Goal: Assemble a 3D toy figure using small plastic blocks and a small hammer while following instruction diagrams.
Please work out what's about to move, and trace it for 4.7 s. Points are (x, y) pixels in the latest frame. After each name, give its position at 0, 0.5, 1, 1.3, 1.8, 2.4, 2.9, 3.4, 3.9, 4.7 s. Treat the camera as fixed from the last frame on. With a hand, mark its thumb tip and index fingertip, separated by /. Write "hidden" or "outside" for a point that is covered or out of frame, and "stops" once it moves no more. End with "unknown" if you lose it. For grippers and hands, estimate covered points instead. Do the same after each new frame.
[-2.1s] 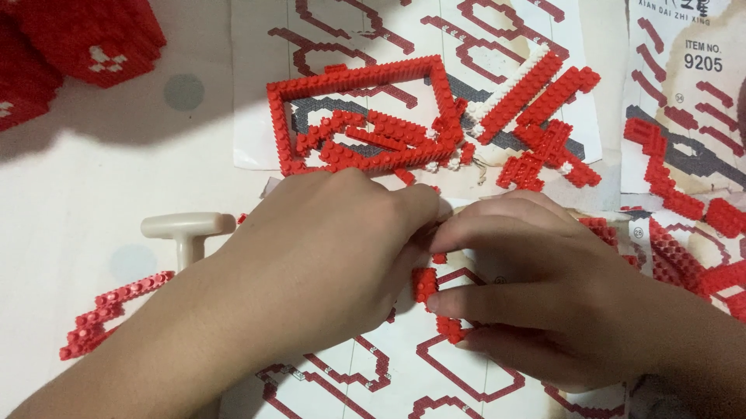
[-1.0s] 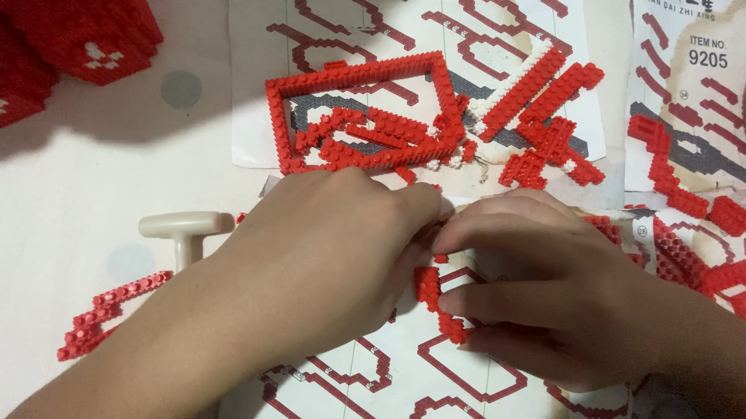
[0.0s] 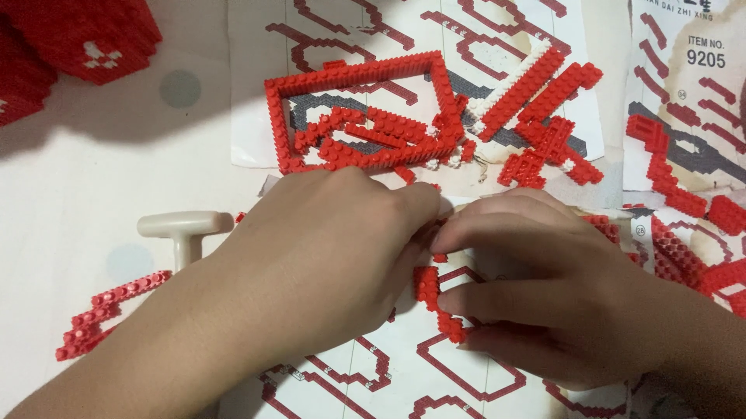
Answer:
red rectangular block frame: (362, 114) (362, 114) (362, 114) (362, 114) (362, 114) (363, 106) (355, 94) (335, 94) (319, 97) (319, 97)
tiny red block: hidden hidden hidden hidden hidden hidden hidden (499, 147) (444, 152) (472, 182)
left hand: (407, 258)/(410, 253) (405, 259)/(414, 255) (408, 252)/(410, 250) (416, 250)/(413, 252) (410, 253)/(406, 255) (383, 167)/(392, 190) (349, 136)/(357, 130) (362, 147)/(369, 134) (440, 174)/(430, 145) (458, 168)/(466, 187)
right hand: (460, 326)/(456, 312) (458, 337)/(455, 289) (477, 307)/(465, 259) (498, 248)/(483, 222) (497, 250)/(476, 233) (567, 230)/(571, 231) (577, 151)/(573, 139) (533, 158)/(502, 134) (456, 163)/(439, 156) (490, 177)/(472, 177)

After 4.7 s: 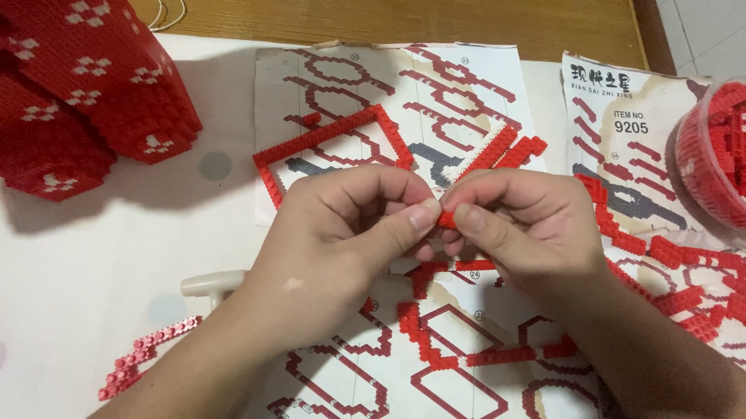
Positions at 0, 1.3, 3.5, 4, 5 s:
tiny red block: (446, 219) (433, 212) hidden hidden hidden
left hand: (434, 209)/(441, 222) (427, 220)/(429, 226) (449, 202)/(442, 209) (440, 200)/(436, 207) (423, 198)/(424, 200)
right hand: (459, 215)/(448, 215) (440, 210)/(438, 222) unknown

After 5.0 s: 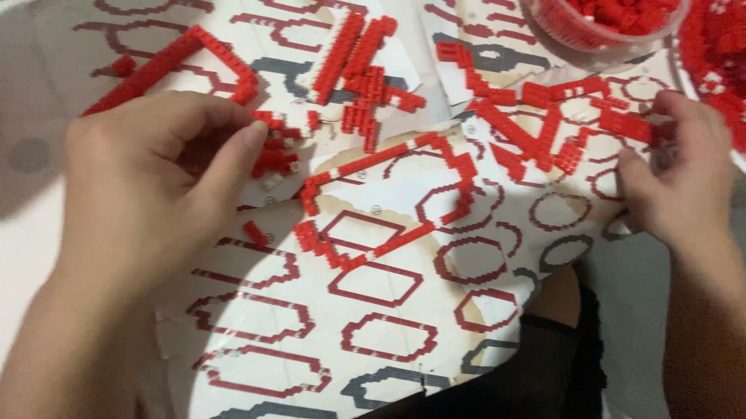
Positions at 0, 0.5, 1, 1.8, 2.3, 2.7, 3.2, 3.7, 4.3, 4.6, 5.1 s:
small red and white block piece: hidden (623, 107) (580, 103) (255, 135) (236, 140) (269, 153) hidden hidden hidden hidden hidden
short stepped red block strip: hidden hidden hidden hidden hidden (107, 275) (107, 275) (146, 189) (135, 96) (116, 94) (118, 90)
left hand: (249, 133)/(253, 135) (244, 137)/(251, 139) (262, 148)/(265, 154) (191, 124)/(229, 166) (161, 120)/(200, 180) outside outside outside/(49, 116) (81, 68)/(104, 121) (39, 64)/(76, 121) (33, 61)/(74, 119)
right hand: (624, 152)/(650, 101) (631, 120)/(637, 94) (587, 109)/(598, 91) (295, 138)/(279, 109) (283, 130)/(266, 116) (280, 136)/(272, 119) (184, 279)/(183, 248) (188, 176)/(168, 175) (203, 81)/(186, 77) (202, 81)/(189, 73) (209, 72)/(194, 66)

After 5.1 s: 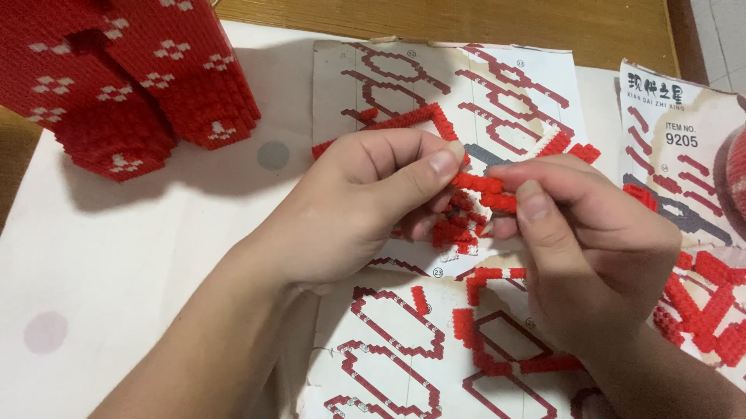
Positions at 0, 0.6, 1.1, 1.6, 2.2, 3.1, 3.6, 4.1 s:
long red block strip with stepped end: hidden hidden hidden hidden hidden outside (510, 197) (497, 219)
left hand: (458, 159)/(446, 202) (462, 175)/(435, 213) (459, 204)/(431, 223) (457, 205)/(436, 221) (456, 211)/(437, 221) (466, 204)/(462, 209) (469, 180)/(458, 213) (482, 226)/(485, 223)
right hand: (529, 187)/(505, 172) (537, 169)/(517, 164) outside outside outside outside (511, 208)/(531, 200) (510, 220)/(522, 218)

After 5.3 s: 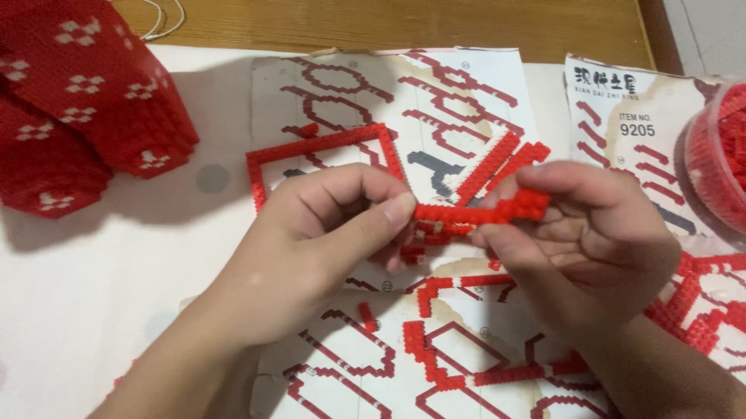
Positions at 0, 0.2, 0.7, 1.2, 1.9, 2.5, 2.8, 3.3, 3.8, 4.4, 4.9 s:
long red block strip with stepped end: (476, 213) (479, 211) (479, 215) (476, 222) (427, 282) (421, 270) (419, 274) (423, 273) (423, 265) (424, 274) (421, 242)
left hand: (408, 206)/(410, 234) (415, 221)/(419, 244) (416, 222)/(416, 257) (415, 226)/(416, 254) (462, 282)/(443, 309) (457, 274)/(433, 295) (458, 284)/(462, 290) (466, 297)/(471, 281) (462, 280)/(450, 290) (470, 286)/(445, 300) (453, 245)/(446, 266)
right hand: (490, 220)/(523, 174) (491, 206)/(512, 177) (496, 216)/(533, 194) (538, 195)/(521, 201) (484, 246)/(473, 259) (472, 241)/(454, 249) (477, 242)/(459, 256) (481, 236)/(461, 247) (486, 236)/(459, 257) (484, 244)/(473, 277) (498, 232)/(492, 278)

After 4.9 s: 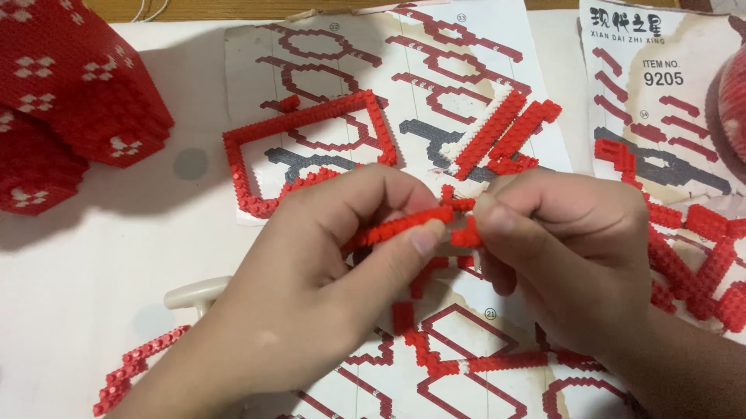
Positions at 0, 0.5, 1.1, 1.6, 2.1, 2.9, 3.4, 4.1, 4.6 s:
long red block strip with stepped end: (402, 226) (405, 224) (362, 201) hidden hidden hidden hidden hidden hidden
short red block bar: hidden hidden hidden hidden hidden hidden hidden outside (464, 195)
left hand: (438, 227)/(432, 251) (449, 242)/(447, 271) (389, 208)/(375, 196) (365, 208)/(358, 180) (395, 205)/(395, 189) (396, 204)/(398, 193) (400, 204)/(401, 193) (419, 212)/(417, 202) (444, 215)/(447, 216)
right hand: (492, 209)/(488, 261) (478, 214)/(482, 258) (406, 233)/(452, 263) (664, 117)/(634, 115) outside outside outside outside (467, 221)/(466, 185)

